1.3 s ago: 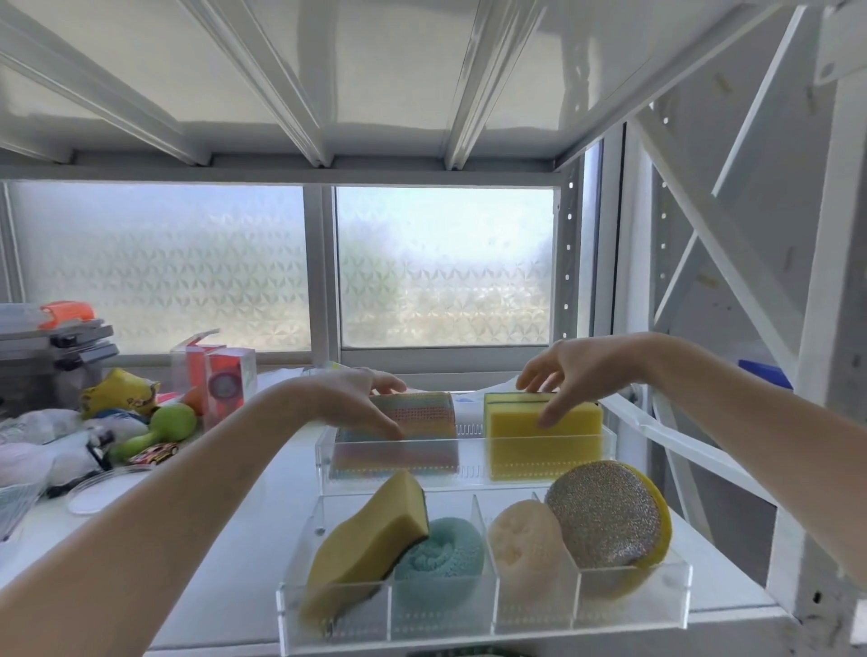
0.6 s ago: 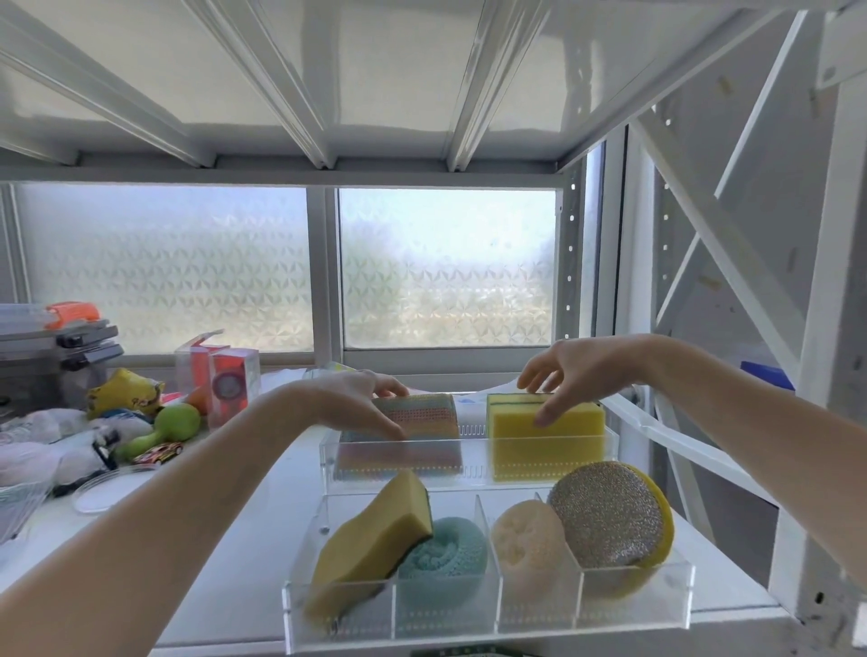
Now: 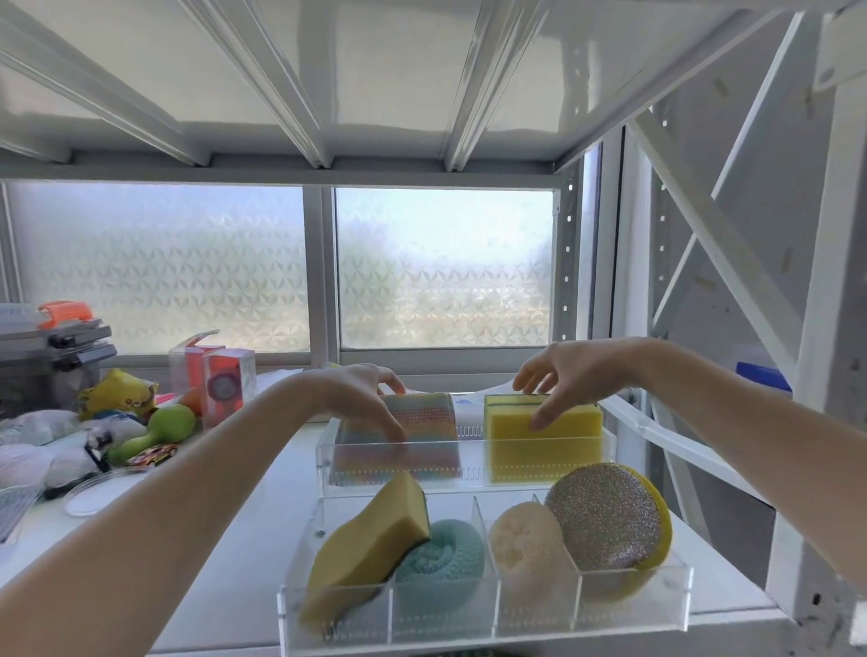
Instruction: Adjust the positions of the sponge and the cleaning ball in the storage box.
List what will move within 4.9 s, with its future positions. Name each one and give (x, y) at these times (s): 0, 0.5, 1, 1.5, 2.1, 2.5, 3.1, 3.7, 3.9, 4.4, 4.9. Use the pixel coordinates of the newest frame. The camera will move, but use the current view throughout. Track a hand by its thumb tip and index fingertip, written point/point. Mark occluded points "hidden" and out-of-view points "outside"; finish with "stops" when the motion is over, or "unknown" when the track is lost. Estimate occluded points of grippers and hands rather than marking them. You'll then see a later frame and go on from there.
stack of rainbow-striped sponges: (398, 436) (396, 418) (397, 427) (399, 427) (398, 429) (398, 429) (397, 430) (401, 430) (396, 430) stops
stack of yellow rectangular sponges: (543, 439) (539, 431) (532, 427) stops
left hand: (407, 442)/(408, 396) (402, 437)/(413, 383) (405, 438)/(419, 382) (406, 438)/(418, 371) (401, 439)/(422, 386) (407, 439)/(419, 386) (461, 426)/(466, 374) (463, 431)/(461, 400) (452, 427)/(453, 369) (405, 440)/(420, 384) (418, 436)/(419, 370)
right hand: (523, 427)/(509, 387) (525, 427)/(506, 388) (529, 432)/(504, 385) (534, 433)/(504, 382) (534, 435)/(504, 384) (529, 431)/(502, 382) (504, 435)/(476, 375) (476, 431)/(463, 394) (491, 429)/(473, 375) (527, 435)/(496, 384) (523, 435)/(496, 374)

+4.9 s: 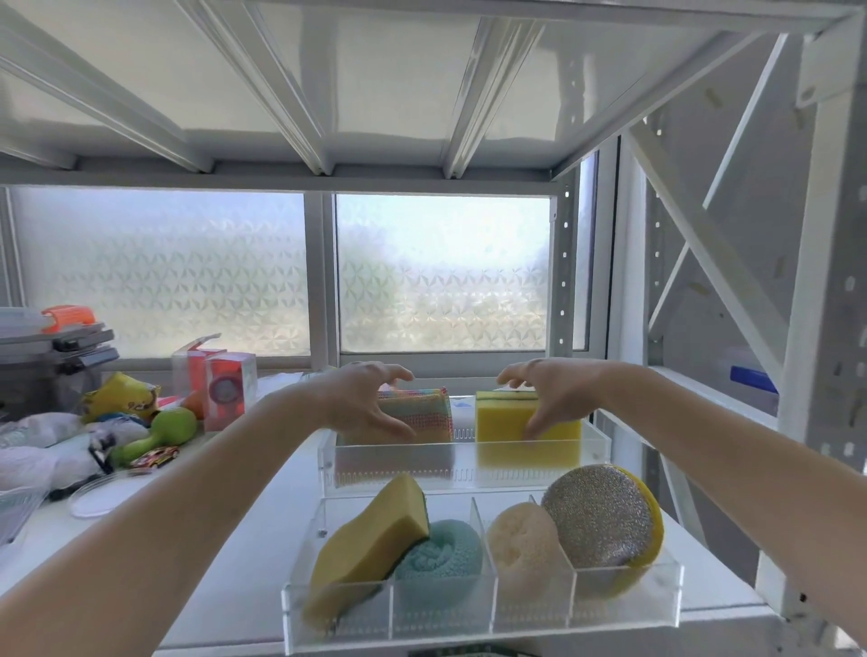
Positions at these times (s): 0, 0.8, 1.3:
left hand: (418, 438)/(418, 374) (458, 577)/(459, 511) (532, 520)/(454, 508)
right hand: (520, 438)/(493, 377) (506, 563)/(483, 510) (566, 491)/(557, 470)

